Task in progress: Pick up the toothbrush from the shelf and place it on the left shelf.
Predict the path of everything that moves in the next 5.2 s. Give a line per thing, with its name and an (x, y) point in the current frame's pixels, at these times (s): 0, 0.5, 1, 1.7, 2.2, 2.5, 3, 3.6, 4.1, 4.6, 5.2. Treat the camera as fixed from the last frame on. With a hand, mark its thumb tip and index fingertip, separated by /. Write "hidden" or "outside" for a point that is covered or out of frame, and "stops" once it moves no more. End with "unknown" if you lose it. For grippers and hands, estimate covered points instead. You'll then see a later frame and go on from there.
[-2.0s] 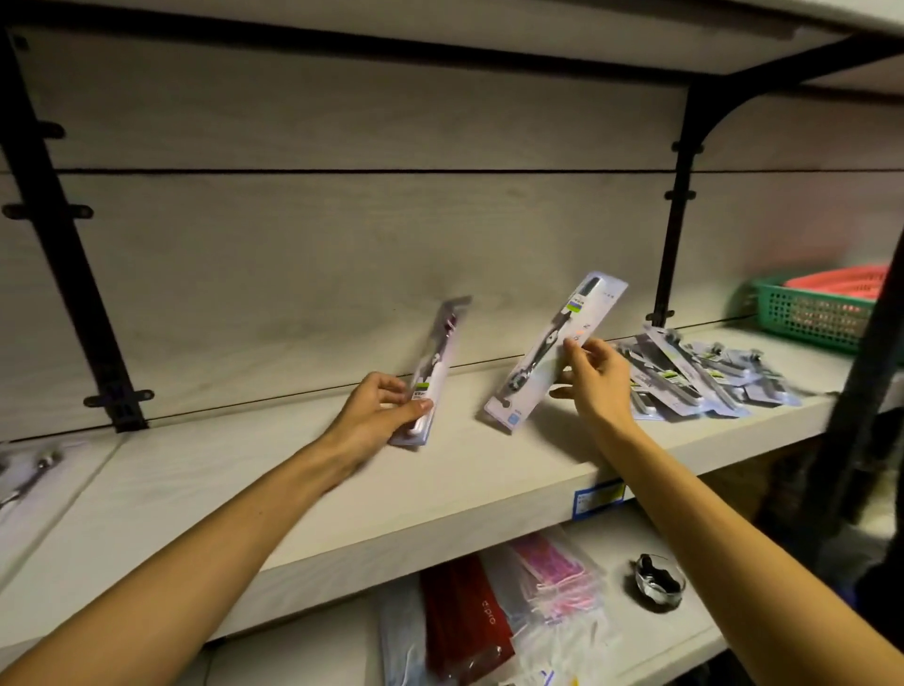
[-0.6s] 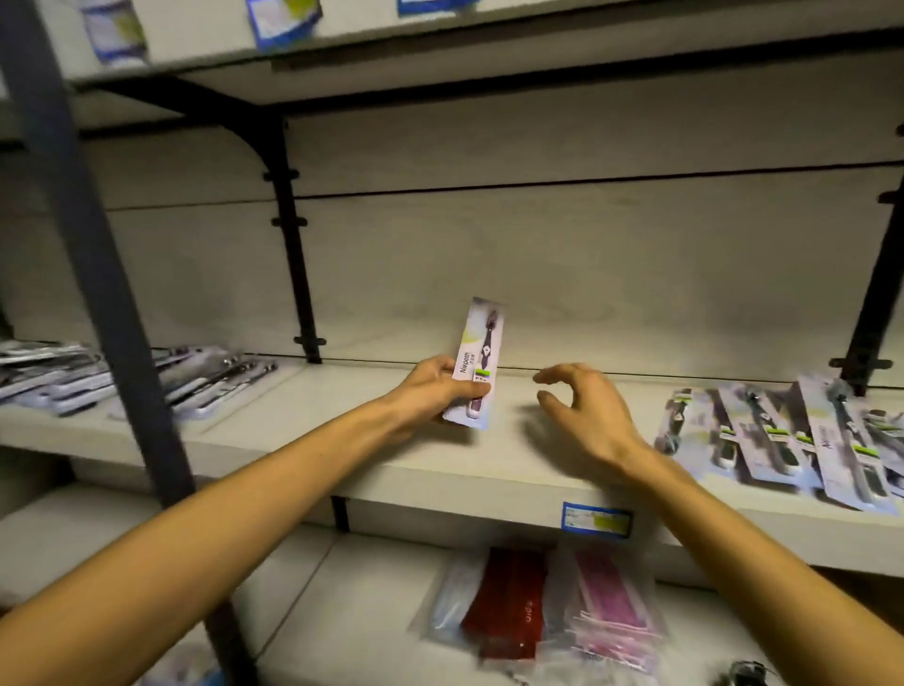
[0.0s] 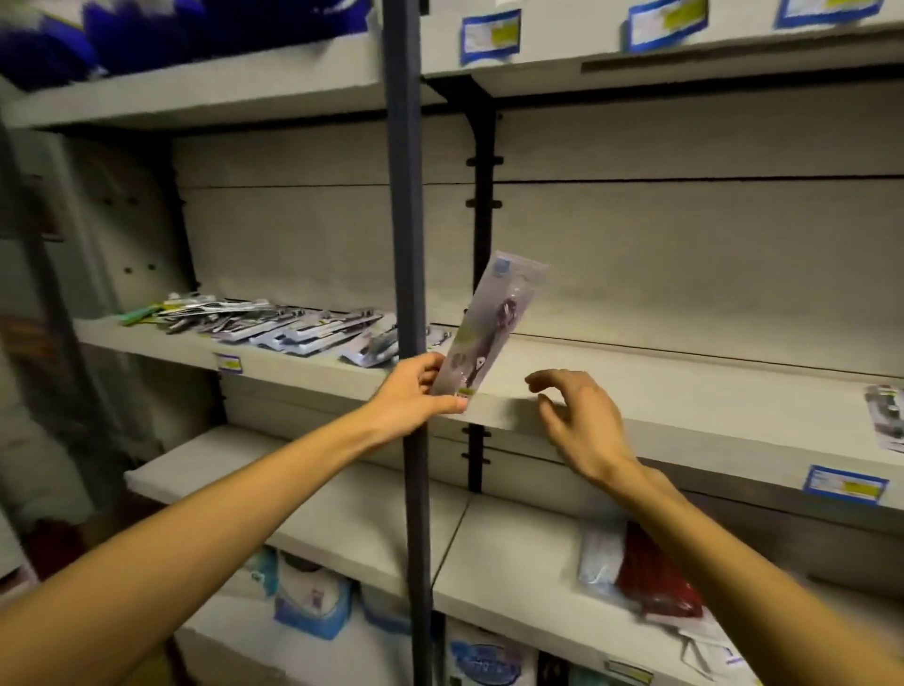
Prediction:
purple toothbrush pack: (489, 328) (286, 320) (308, 311) (324, 323) (324, 323) (324, 323) hidden hidden hidden hidden hidden
green toothbrush pack: (888, 417) (888, 417) (888, 417) (888, 417) (888, 417) (888, 417) (888, 417) (897, 424) (806, 404) (792, 415) (766, 413)
green toothbrush pack: hidden hidden hidden hidden hidden hidden hidden hidden outside outside (839, 421)
left hand: (467, 408)/(463, 367) (288, 347)/(278, 336) (302, 316)/(304, 311) (309, 331)/(318, 306) (373, 381)/(384, 359) (495, 432)/(504, 398) (713, 433)/(700, 404) (892, 398)/(845, 395) (847, 391)/(837, 386) (766, 383)/(808, 400) (782, 378)/(761, 374)
right hand: (543, 402)/(526, 382) (322, 394)/(324, 377) (323, 339)/(341, 331) (344, 340)/(372, 323) (425, 395)/(433, 360) (604, 440)/(623, 392) (849, 482)/(874, 444) outside outside (889, 372)/(900, 367) (811, 383)/(815, 387)

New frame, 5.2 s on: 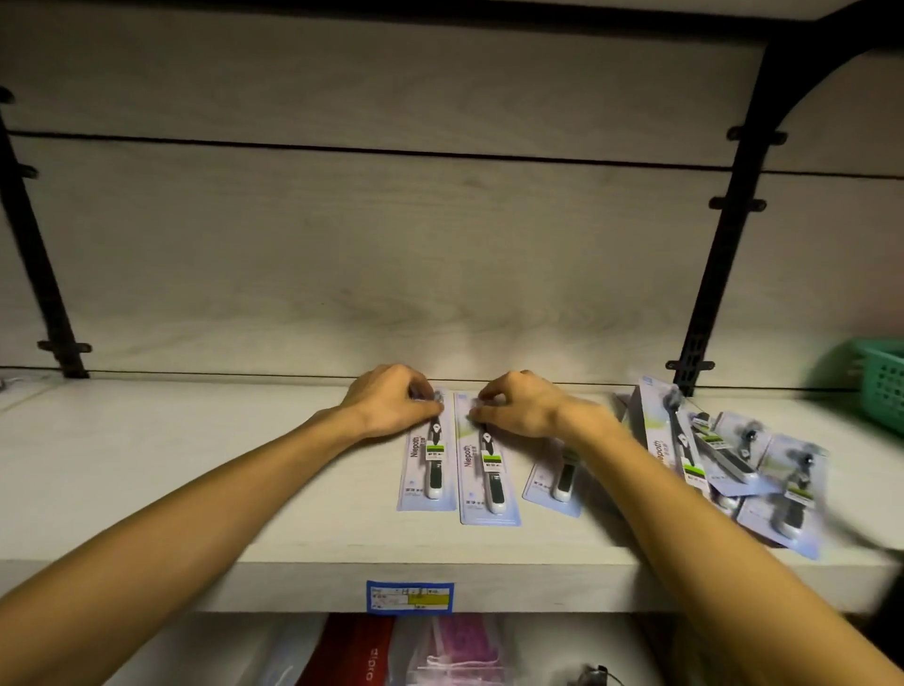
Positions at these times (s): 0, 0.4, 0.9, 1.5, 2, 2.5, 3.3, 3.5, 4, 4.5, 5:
green toothbrush pack: (429, 453) (425, 464) (430, 477) (452, 471) (436, 468) (376, 459) (405, 458) (405, 458) (381, 441) (431, 464) (428, 468)
green toothbrush pack: (487, 458) (483, 463) (489, 465) (489, 465) (472, 479) (423, 453) (452, 439) (441, 437) (418, 447) (468, 460) (462, 462)
green toothbrush pack: (557, 470) (557, 470) (561, 459) (543, 471) (501, 439) (467, 462) (502, 469) stops
green toothbrush pack: (671, 436) (671, 436) (671, 436) (671, 436) (671, 436) (671, 436) (642, 456) (583, 456) (549, 471) stops
left hand: (444, 407)/(432, 401) (453, 407)/(443, 397) (464, 423)/(455, 412) (480, 399)/(469, 415) (448, 355)/(453, 354) (470, 412)/(469, 397) (490, 381)/(482, 371) (476, 383)/(472, 374) (449, 400)/(453, 389) (509, 413)/(503, 381) (509, 404)/(504, 399)
right hand: (467, 412)/(482, 411) (484, 396)/(492, 380) (568, 422)/(573, 420) (530, 408)/(520, 391) (485, 367)/(480, 351) (566, 358)/(573, 340) (601, 378)/(596, 376) (553, 382)/(557, 389) (532, 412)/(528, 407) (539, 412)/(526, 399) (547, 406)/(535, 394)

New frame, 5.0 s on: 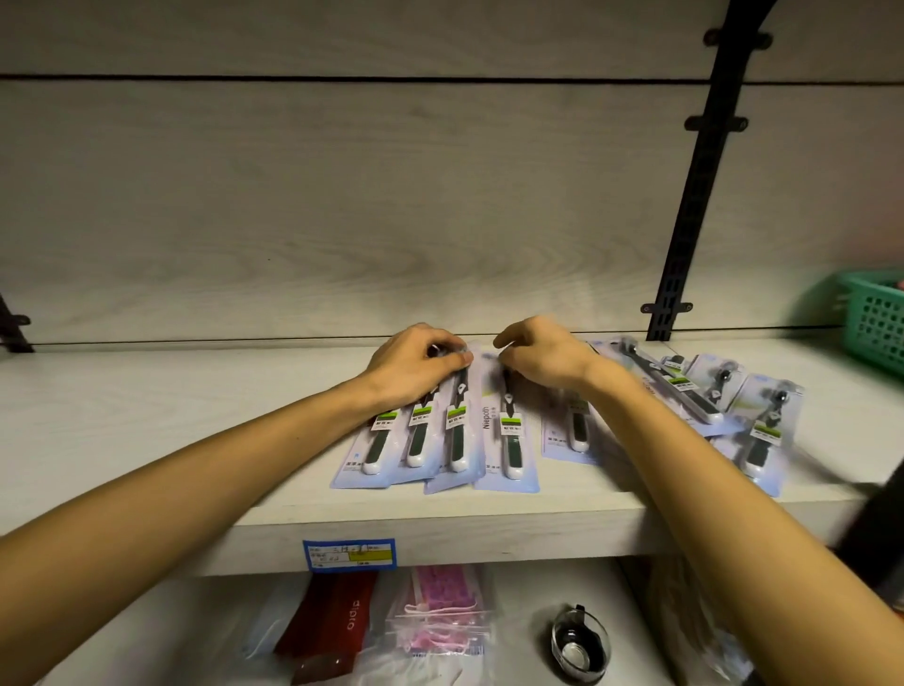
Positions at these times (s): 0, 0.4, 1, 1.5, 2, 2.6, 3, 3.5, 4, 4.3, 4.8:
green toothbrush pack: (379, 424) (373, 432) (364, 440) (379, 444) (382, 450) (372, 445) (372, 445) (366, 455) (364, 393) (314, 387) (314, 387)
green toothbrush pack: (420, 417) (414, 426) (404, 427) (417, 427) (419, 427) (414, 427) (414, 427) (408, 424) (384, 430) (319, 454) (319, 454)
green toothbrush pack: (456, 419) (452, 420) (447, 424) (456, 424) (458, 423) (451, 422) (451, 422) (443, 419) (417, 421) (359, 431) (359, 431)
green toothbrush pack: (508, 423) (487, 425) (485, 425) (496, 421) (495, 421) (488, 419) (488, 419) (482, 417) (454, 416) (399, 423) (399, 423)
green toothbrush pack: (571, 421) (571, 421) (552, 409) (546, 422) (544, 422) (528, 421) (528, 421) (522, 420) (492, 418) (438, 425) (438, 425)
green toothbrush pack: (671, 380) (671, 380) (671, 380) (671, 380) (663, 398) (608, 409) (584, 408) (560, 414) (531, 416) (478, 418) (478, 418)
green toothbrush pack: hidden hidden hidden hidden (678, 404) (678, 404) (678, 404) (678, 404) (648, 435) (554, 393) (528, 348)
left hand: (468, 356)/(465, 351) (493, 354)/(487, 337) (502, 369)/(490, 352) (505, 360)/(488, 354) (529, 367)/(515, 357) (521, 364)/(505, 360) (515, 360)/(501, 361) (529, 358)/(513, 334) (520, 367)/(510, 355) (484, 375)/(477, 353) (464, 363)/(451, 335)
right hand: (509, 356)/(498, 344) (564, 341)/(563, 324) (530, 368)/(534, 367) (534, 370)/(514, 340) (598, 348)/(596, 346) (575, 344)/(569, 353) (526, 355)/(530, 355) (567, 350)/(558, 342) (582, 421)/(575, 411) (539, 372)/(534, 365) (483, 272)/(496, 277)

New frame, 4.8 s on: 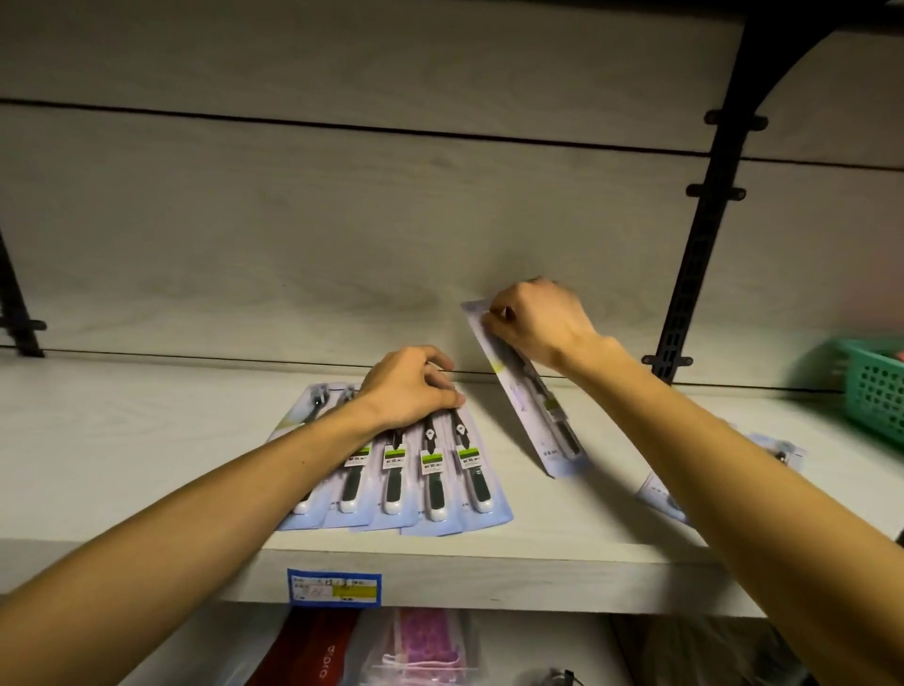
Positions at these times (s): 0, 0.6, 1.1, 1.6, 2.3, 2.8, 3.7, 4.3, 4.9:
green toothbrush pack: (299, 413) (298, 421) (304, 422) (296, 433) (296, 433) (296, 433) (296, 433) (289, 436) (325, 439)
green toothbrush pack: (336, 396) (337, 401) (344, 405) (346, 419) (346, 419) (346, 419) (346, 419) (339, 411) (386, 416)
green toothbrush pack: (353, 460) (346, 468) (343, 467) (367, 404) (367, 404) (367, 404) (367, 404) (374, 403) (412, 413)
green toothbrush pack: (393, 457) (389, 456) (391, 459) (392, 482) (392, 482) (392, 482) (392, 482) (390, 453) (439, 460)
green toothbrush pack: (528, 389) (519, 473) (520, 472) (511, 468) (511, 468) (511, 468) (511, 468) (501, 462) (512, 458)
green toothbrush pack: (756, 458) (756, 458) (704, 500) (629, 517) (608, 467) (605, 471) (592, 498) (528, 490) (526, 533)
green toothbrush pack: (774, 454) (774, 454) (748, 504) (631, 501) (629, 485) (603, 473) (585, 476) (548, 427) (570, 430)
left hand: (464, 399)/(453, 371) (480, 408)/(477, 381) (514, 420)/(498, 395) (511, 407)/(498, 375) (509, 402)/(499, 398) (542, 410)/(524, 386) (532, 411)/(524, 396) (428, 450)/(404, 416) (479, 422)/(454, 420)
right hand: (489, 312)/(502, 318) (494, 378)/(506, 406) (635, 414)/(676, 425) (519, 388)/(535, 378) (544, 408)/(541, 394) (567, 410)/(556, 406) (551, 406)/(544, 398) (492, 444)/(509, 433) (518, 445)/(531, 418)

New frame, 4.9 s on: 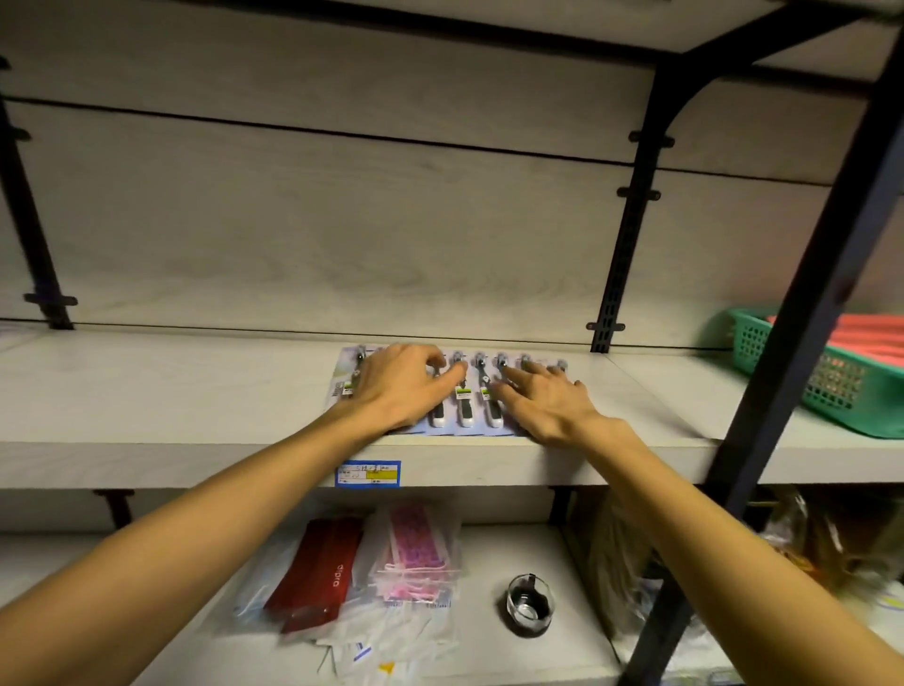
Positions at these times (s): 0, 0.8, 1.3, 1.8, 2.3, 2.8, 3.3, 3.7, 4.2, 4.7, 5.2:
green toothbrush pack: (346, 382) (409, 372) (448, 379) (451, 380) (450, 377) (446, 385) stops
green toothbrush pack: (395, 361) (439, 366) (482, 375) (482, 374) (481, 373) (483, 394) stops
green toothbrush pack: (410, 363) (454, 370) (497, 379) (501, 392) (506, 373) (500, 383) (494, 395) stops
green toothbrush pack: (435, 388) (480, 390) (528, 395) (534, 396) (537, 396) (525, 395) (513, 395) stops
green toothbrush pack: (436, 396) (503, 392) (550, 395) (558, 396) (562, 395) (546, 395) (529, 394) stops
green toothbrush pack: (463, 393) (530, 391) (579, 395) (588, 395) (585, 375) hidden hidden hidden hidden hidden hidden
green toothbrush pack: (489, 393) (548, 374) (596, 377) (602, 374) (609, 372) hidden hidden hidden hidden hidden hidden
green toothbrush pack: (504, 368) (561, 365) (613, 371) (620, 372) (627, 373) hidden hidden hidden hidden hidden hidden
green toothbrush pack: (530, 364) (588, 363) (650, 373) (661, 375) (675, 383) (671, 408) hidden hidden hidden hidden hidden
left hand: (465, 362)/(444, 366) (487, 412)/(456, 368) (548, 412)/(503, 371) (553, 417)/(512, 378) (557, 415)/(536, 382) (423, 414)/(411, 378) outside outside outside outside outside
right hand: (493, 380)/(502, 365) (528, 401)/(535, 374) (580, 404)/(576, 379) (589, 405)/(584, 382) (576, 411)/(564, 380) (488, 395)/(501, 360) (76, 447)/(109, 415) outside outside outside/(66, 351) outside

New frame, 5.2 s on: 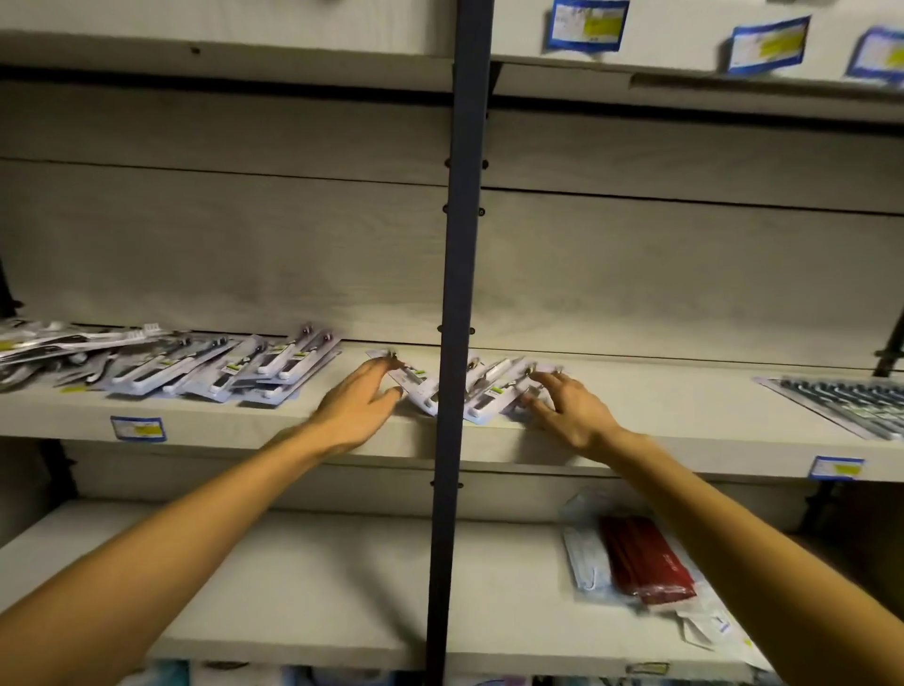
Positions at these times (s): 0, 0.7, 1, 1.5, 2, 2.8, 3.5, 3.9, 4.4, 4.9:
brown toothbrush pack: (530, 389) (539, 398) (542, 402) (548, 407) (572, 411) (619, 413) (675, 407) (678, 407) (685, 410) (685, 409)
brown toothbrush pack: (497, 392) (561, 380) (533, 393) (518, 404) (528, 412) (571, 412) (648, 407) stops
brown toothbrush pack: (407, 379) (413, 379) (432, 371) (459, 360) (461, 360) (476, 367) stops
brown toothbrush pack: (480, 379) (507, 373) (517, 371) (523, 373) (543, 369) (565, 371) (554, 396) (557, 393) (557, 393) (566, 381)
left hand: (395, 385)/(404, 365) (564, 414)/(544, 370) (520, 361)/(458, 343) (553, 374)/(489, 383) (553, 379)/(514, 384) (593, 375)/(553, 378) (661, 376)/(632, 367) (657, 378)/(646, 367) (637, 364)/(613, 350) (632, 355)/(603, 351)
right hand: (524, 394)/(530, 375) (583, 386)/(592, 360) (582, 370)/(581, 349) (573, 365)/(569, 362) (587, 375)/(589, 371) (608, 381)/(606, 379) (655, 367)/(651, 374) (663, 369)/(658, 372) (655, 369)/(649, 362) (655, 374)/(646, 363)

